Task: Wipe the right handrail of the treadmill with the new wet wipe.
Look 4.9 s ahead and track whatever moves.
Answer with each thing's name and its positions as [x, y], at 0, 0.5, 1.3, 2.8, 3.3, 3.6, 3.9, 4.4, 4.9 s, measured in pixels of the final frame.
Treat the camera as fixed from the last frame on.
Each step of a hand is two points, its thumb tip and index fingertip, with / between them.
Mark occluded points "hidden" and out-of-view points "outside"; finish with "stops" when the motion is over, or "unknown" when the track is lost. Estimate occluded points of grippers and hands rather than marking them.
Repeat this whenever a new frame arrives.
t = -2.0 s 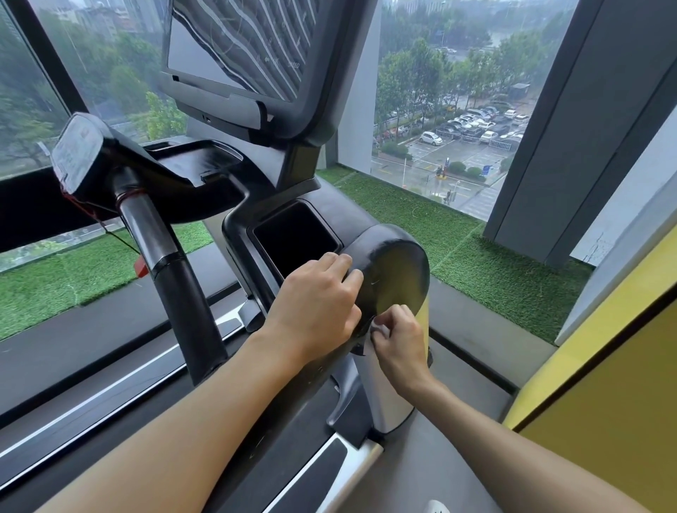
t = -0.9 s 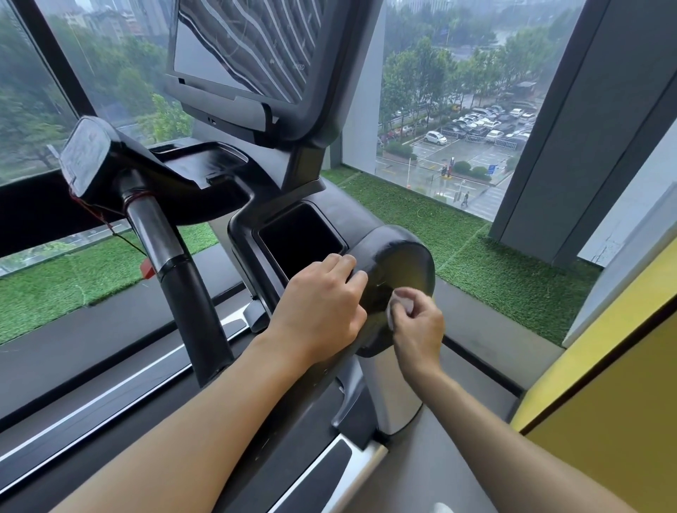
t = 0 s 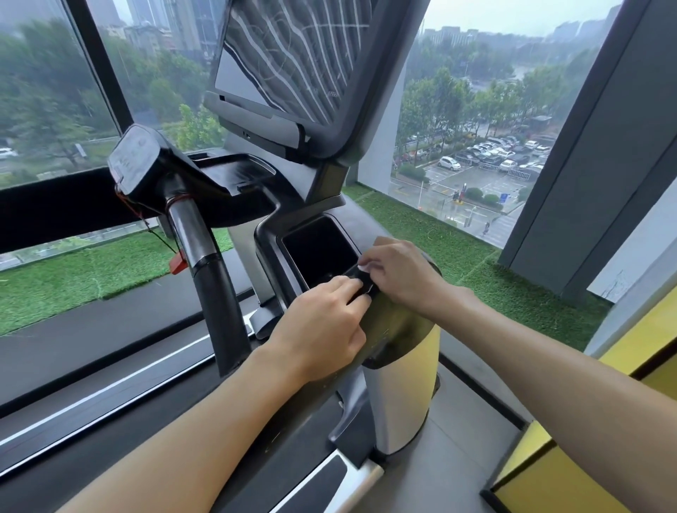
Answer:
crumpled white wet wipe: [365, 267] [382, 271] [403, 301] [407, 342] [394, 321] [398, 316] [391, 330] [383, 349] [371, 367]
left hand: [354, 323]/[356, 314] [353, 318]/[351, 312] [353, 322]/[352, 314] [413, 336]/[411, 331] [391, 335]/[392, 321] [400, 311]/[390, 314] [388, 329]/[383, 326] [383, 349]/[376, 349] [371, 364]/[362, 367]
right hand: [375, 261]/[361, 266] [391, 266]/[378, 271] [401, 292]/[395, 292] [417, 331]/[410, 338] [387, 275]/[365, 285] [384, 278]/[365, 284] [387, 279]/[371, 285] [381, 282]/[369, 285] [388, 283]/[371, 286]

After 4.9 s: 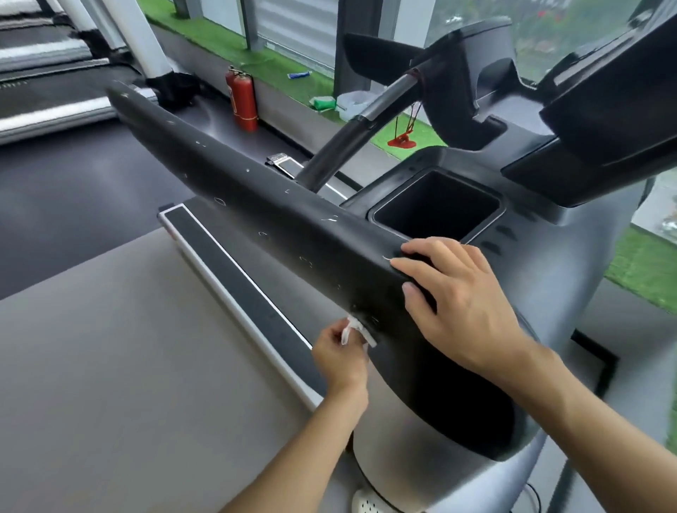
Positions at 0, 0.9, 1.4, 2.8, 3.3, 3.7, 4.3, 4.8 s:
crumpled white wet wipe: [357, 331] [369, 333] [364, 319] [401, 260] [411, 245] [396, 261] [363, 289] [352, 314]
left hand: [359, 330]/[354, 321] [371, 332]/[368, 320] [370, 319]/[366, 307] [386, 265]/[396, 256] [393, 252]/[410, 246] [381, 261]/[394, 252] [357, 294]/[362, 277] [353, 314]/[351, 301]
right hand: [411, 282]/[398, 262] [437, 273]/[423, 248] [438, 271]/[420, 254] [437, 272]/[426, 244] [438, 276]/[432, 238] [437, 271]/[424, 233] [402, 256]/[384, 236] [392, 265]/[377, 241]

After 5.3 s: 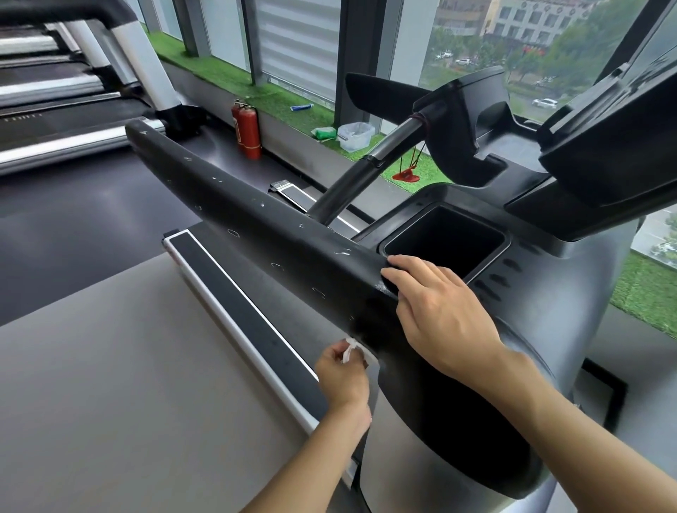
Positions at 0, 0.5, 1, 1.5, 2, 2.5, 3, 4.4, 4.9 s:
crumpled white wet wipe: [352, 350] [363, 346] [355, 346] [350, 336] [343, 324] [350, 306] [376, 272] [341, 315] [336, 333]
left hand: [356, 353]/[357, 344] [363, 342]/[360, 337] [352, 341]/[350, 337] [347, 332]/[344, 325] [343, 320]/[341, 314] [348, 302]/[350, 293] [364, 275]/[372, 266] [339, 312]/[343, 303] [332, 329]/[333, 325]
right hand: [405, 298]/[389, 274] [405, 297]/[391, 275] [405, 295]/[389, 274] [409, 292]/[396, 270] [408, 294]/[396, 266] [410, 295]/[396, 264] [408, 297]/[401, 259] [382, 294]/[379, 255] [384, 296]/[379, 259]

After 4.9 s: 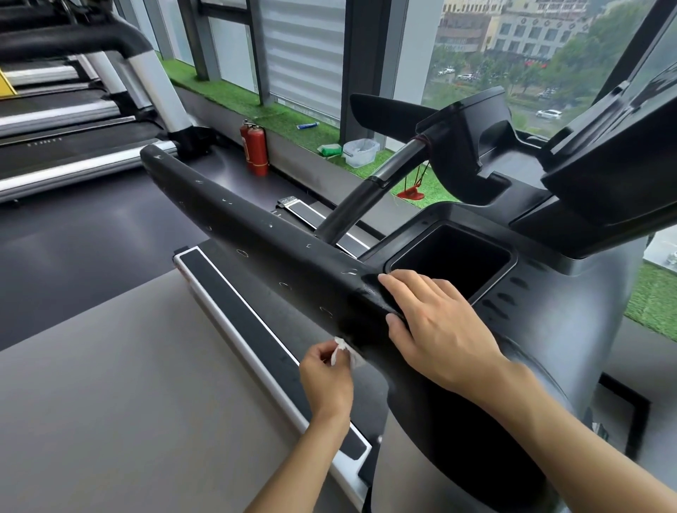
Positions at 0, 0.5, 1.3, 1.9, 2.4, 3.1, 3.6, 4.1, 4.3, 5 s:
crumpled white wet wipe: [344, 351] [352, 357] [357, 319] [375, 269] [367, 281] [339, 325] [333, 339] stops
left hand: [340, 347]/[341, 344] [356, 360]/[361, 351] [353, 314]/[356, 302] [368, 262]/[373, 268] [355, 278]/[362, 273] [333, 316]/[333, 311] [328, 335]/[328, 331] [331, 342]/[329, 335] [333, 337]/[332, 328] [337, 344]/[345, 331]
right hand: [391, 315]/[385, 278] [389, 313]/[385, 277] [389, 314]/[385, 276] [391, 315]/[387, 274] [389, 313]/[387, 274] [372, 313]/[369, 278] [371, 312]/[370, 277] [370, 311]/[367, 276] [370, 311]/[367, 276] [350, 347]/[354, 358]

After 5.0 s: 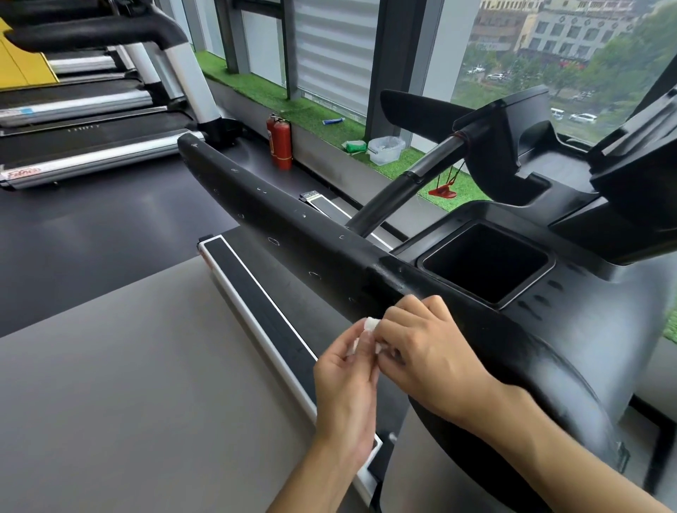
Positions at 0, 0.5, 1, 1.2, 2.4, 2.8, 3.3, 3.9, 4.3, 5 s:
crumpled white wet wipe: [369, 330] [355, 338] [365, 334] [365, 328] [391, 265] [358, 287] [347, 315] [351, 307] [348, 326] [341, 316]
left hand: [368, 334]/[375, 322] [362, 338]/[355, 330] [366, 331]/[369, 331] [369, 327]/[368, 322] [381, 263]/[387, 273] [361, 287]/[365, 289] [353, 315]/[358, 315] [354, 303]/[355, 300] [353, 326]/[356, 324] [345, 317]/[346, 313]
right hand: [382, 337]/[385, 349] [422, 293]/[412, 274] [419, 296]/[411, 275] [419, 297]/[410, 275] [434, 294]/[418, 258] [396, 282]/[380, 249] stops

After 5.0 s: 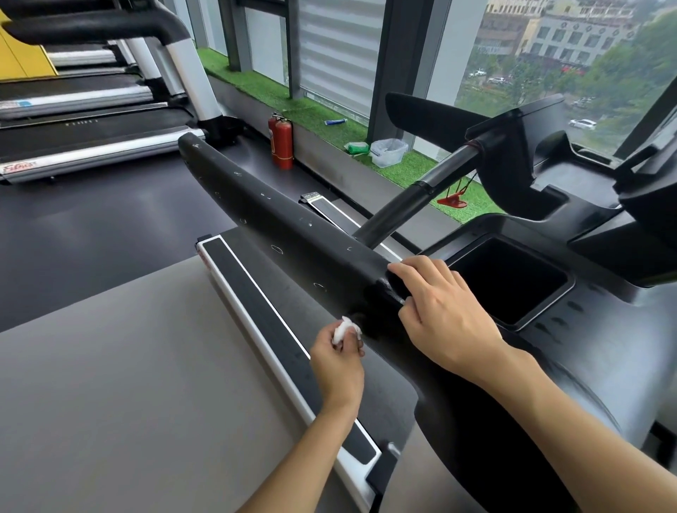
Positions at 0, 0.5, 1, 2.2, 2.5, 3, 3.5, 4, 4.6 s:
crumpled white wet wipe: [347, 331] [371, 285] [399, 263] [343, 298] [338, 312] [335, 327] [353, 292] [341, 281] [321, 314]
left hand: [350, 332]/[352, 327] [373, 288]/[375, 275] [392, 259]/[398, 258] [350, 300]/[349, 301] [342, 313]/[339, 307] [338, 331]/[338, 321] [360, 292]/[357, 289] [346, 281]/[346, 284] [328, 316]/[322, 312]
right hand: [408, 298]/[392, 268] [407, 297]/[402, 251] [405, 296]/[405, 247] [387, 299]/[381, 252] [387, 301]/[382, 253] [384, 297]/[382, 251] [382, 298]/[380, 249] [386, 301]/[381, 261] [361, 296]/[366, 254]

